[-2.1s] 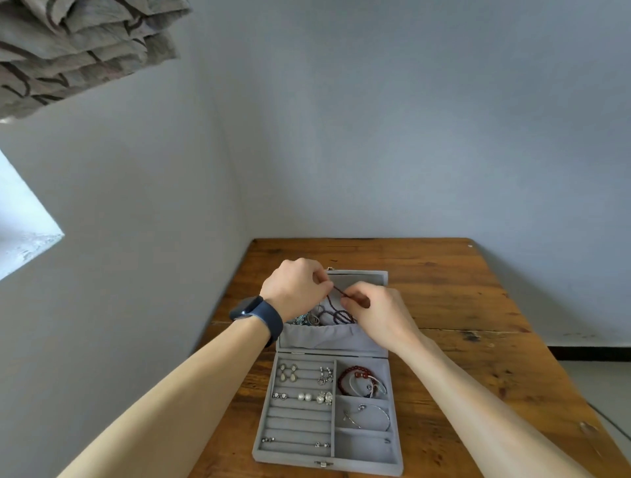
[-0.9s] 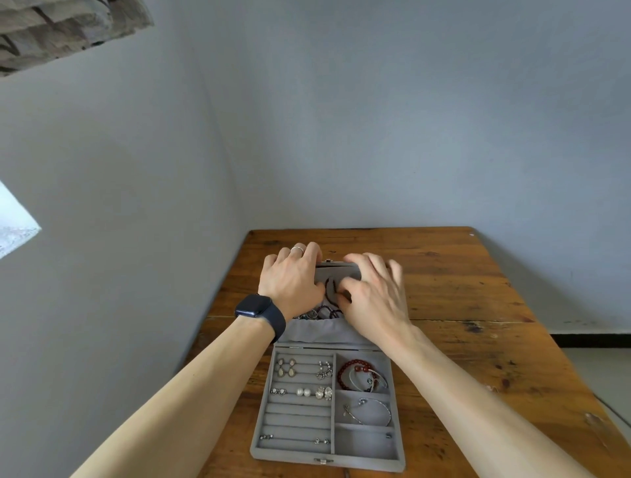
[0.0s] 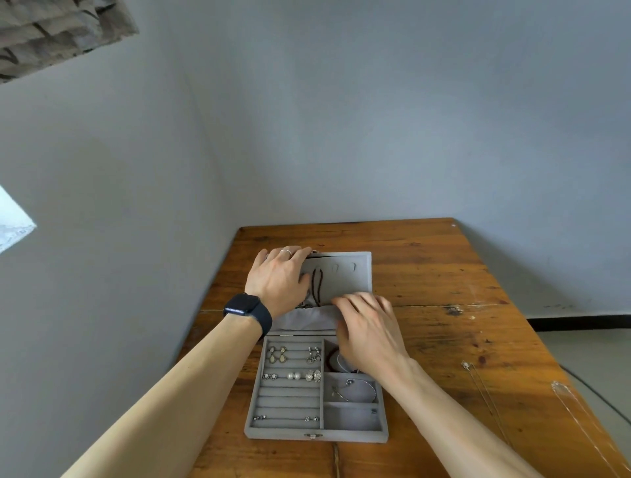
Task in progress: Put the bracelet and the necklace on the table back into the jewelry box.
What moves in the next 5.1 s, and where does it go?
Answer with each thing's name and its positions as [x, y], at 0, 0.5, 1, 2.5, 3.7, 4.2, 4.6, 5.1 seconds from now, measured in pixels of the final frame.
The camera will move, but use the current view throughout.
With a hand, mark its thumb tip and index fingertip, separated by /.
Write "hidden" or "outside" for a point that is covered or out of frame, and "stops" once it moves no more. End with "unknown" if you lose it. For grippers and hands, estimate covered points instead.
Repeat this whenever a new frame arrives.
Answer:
silver chain necklace: [587, 426] [587, 426] [587, 426] [620, 442] [355, 401] [332, 406] [325, 329] [323, 258]
left hand: [304, 269]/[307, 241] [311, 373]/[308, 329] outside outside [270, 477]/outside [252, 427]/[264, 422] [266, 313]/[270, 311] [300, 218]/[301, 222]
right hand: [346, 329]/[338, 306] [377, 376]/[370, 350] outside outside outside/[401, 456] outside/[374, 456] [366, 382]/[365, 378] [346, 282]/[343, 287]

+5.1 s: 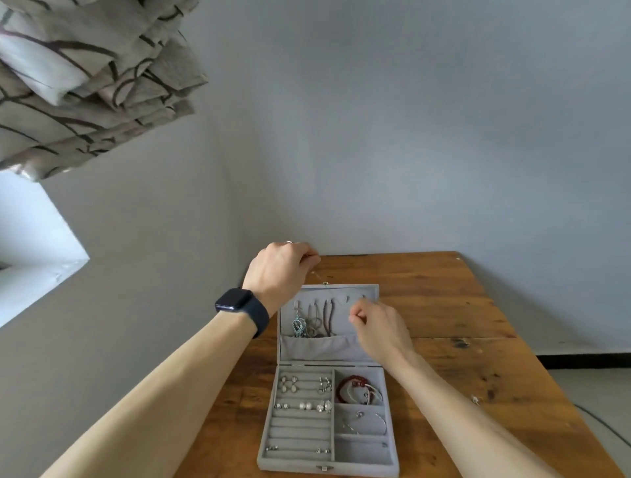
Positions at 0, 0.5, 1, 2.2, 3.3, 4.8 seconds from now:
silver chain necklace: [333, 289] [343, 299] [345, 308] [345, 309] [347, 317] [347, 317]
left hand: [314, 252]/[314, 256] [335, 263]/[337, 266] [340, 278]/[340, 280] [338, 296]/[332, 304] [345, 302]/[333, 271] [351, 471]/[343, 420]
right hand: [355, 313]/[352, 317] [355, 326]/[360, 341] [353, 328]/[353, 318] [355, 298]/[356, 301] [353, 327]/[379, 293] outside

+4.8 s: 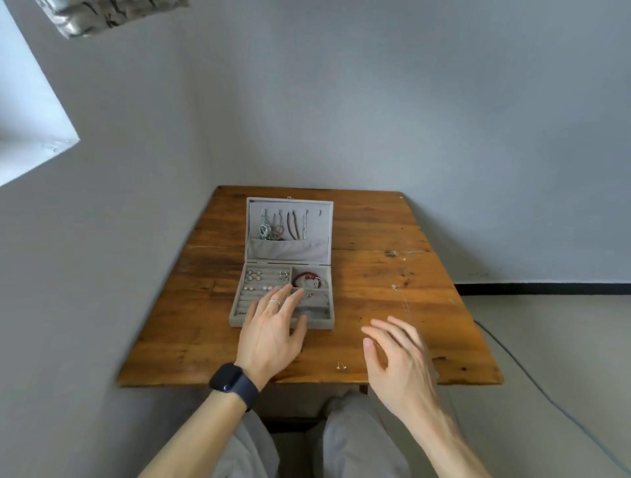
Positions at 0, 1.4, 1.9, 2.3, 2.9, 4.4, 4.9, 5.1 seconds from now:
thin silver pendant necklace: [406, 307] [418, 330] [482, 328] [460, 291] [393, 299] [369, 331] [404, 278] [406, 265]
left hand: [303, 317]/[298, 288] [366, 338]/[362, 308] [518, 308]/[519, 312] [465, 284]/[469, 292] [352, 304]/[344, 317] [301, 320]/[320, 313] [355, 262]/[356, 266] [360, 248]/[363, 253]
right hand: [369, 343]/[366, 331] [451, 352]/[450, 345] [523, 295]/[519, 291] [506, 283]/[497, 278] [465, 257]/[464, 251] [436, 342]/[436, 336] [459, 280]/[457, 277] [454, 264]/[451, 263]

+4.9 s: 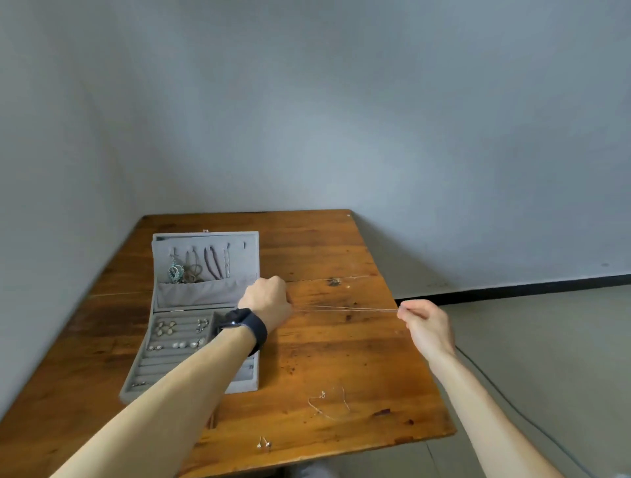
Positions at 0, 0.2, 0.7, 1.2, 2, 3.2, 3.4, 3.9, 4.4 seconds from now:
thin silver pendant necklace: [345, 309] [349, 289] [340, 280] stops
small stud earring: [268, 443] [268, 443] [268, 443] [268, 443] [268, 443] [263, 443] [262, 442] [279, 435] [279, 436]
left hand: [283, 299]/[286, 303] [293, 280]/[298, 284] [291, 278]/[293, 280] [288, 276]/[292, 280] [290, 343]/[292, 310] [236, 449]/[239, 416] [235, 449]/[239, 417] [249, 442]/[252, 419] [254, 438]/[258, 426]
right hand: [400, 309]/[398, 307] [398, 288]/[395, 286] [382, 275]/[380, 274] [381, 277]/[383, 274] [354, 371]/[352, 358] [266, 450]/[267, 434] [266, 447]/[266, 439] [283, 438]/[279, 442] [284, 441]/[279, 444]

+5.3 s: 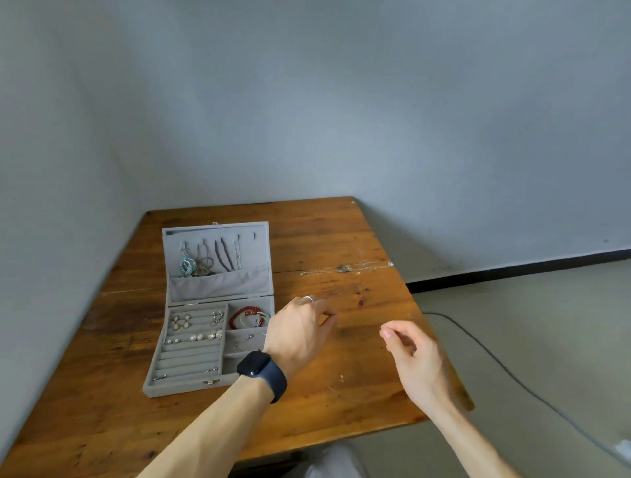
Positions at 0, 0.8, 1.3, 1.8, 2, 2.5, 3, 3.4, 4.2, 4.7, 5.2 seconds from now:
small stud earring: [383, 330] [387, 270] stops
small stud earring: [333, 314] [381, 271] stops
thin silver chain bracelet: [347, 383] [347, 383] [347, 383] [347, 383] [347, 383] [347, 383] [353, 391] [355, 399] [398, 330] [362, 279] [381, 285]
left hand: [339, 311]/[335, 310] [378, 265]/[375, 267] [378, 266]/[375, 268] [366, 288]/[367, 275] [359, 310]/[361, 291] [328, 414]/[322, 371] [327, 412]/[319, 370] [327, 413]/[319, 370] [354, 348]/[347, 319] [354, 308]/[345, 284] [361, 303]/[355, 279]
right hand: [386, 333]/[381, 330] [388, 273]/[385, 271] [388, 274]/[386, 269] [390, 290]/[391, 280] [387, 318]/[386, 306] [357, 428]/[360, 396] [371, 433]/[372, 413] [375, 424]/[371, 423] [404, 306]/[402, 312] [370, 264]/[369, 267] [397, 272]/[395, 276]

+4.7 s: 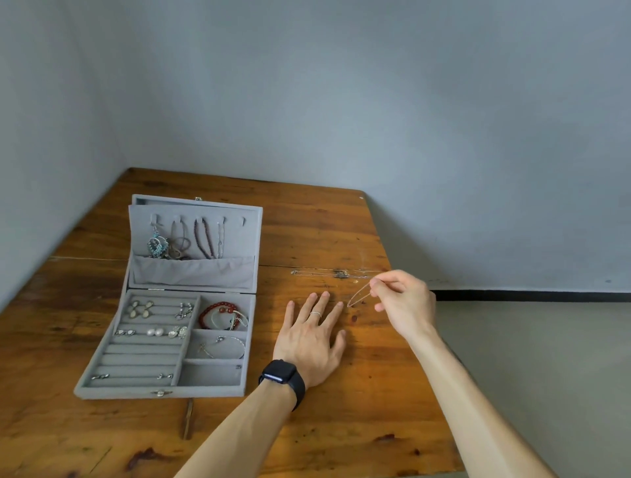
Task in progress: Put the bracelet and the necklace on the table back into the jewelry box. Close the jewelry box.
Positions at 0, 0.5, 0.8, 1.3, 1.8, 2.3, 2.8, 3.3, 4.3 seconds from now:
thin silver chain bracelet: [360, 295] [379, 303] stops
left hand: [345, 327]/[339, 296] [353, 322]/[351, 291] [369, 314]/[367, 289] [371, 316]/[368, 286] [370, 316]/[365, 287] [356, 343]/[349, 311] [225, 351]/[233, 316] [125, 279]/[111, 243] [117, 225]/[129, 197]
right hand: [373, 280]/[371, 284] [399, 292]/[397, 296] [405, 293]/[404, 295] [404, 293]/[402, 292] [406, 294]/[403, 291] [384, 337]/[383, 323] [295, 398]/[292, 379] [267, 348]/[268, 324] [265, 339]/[266, 314]

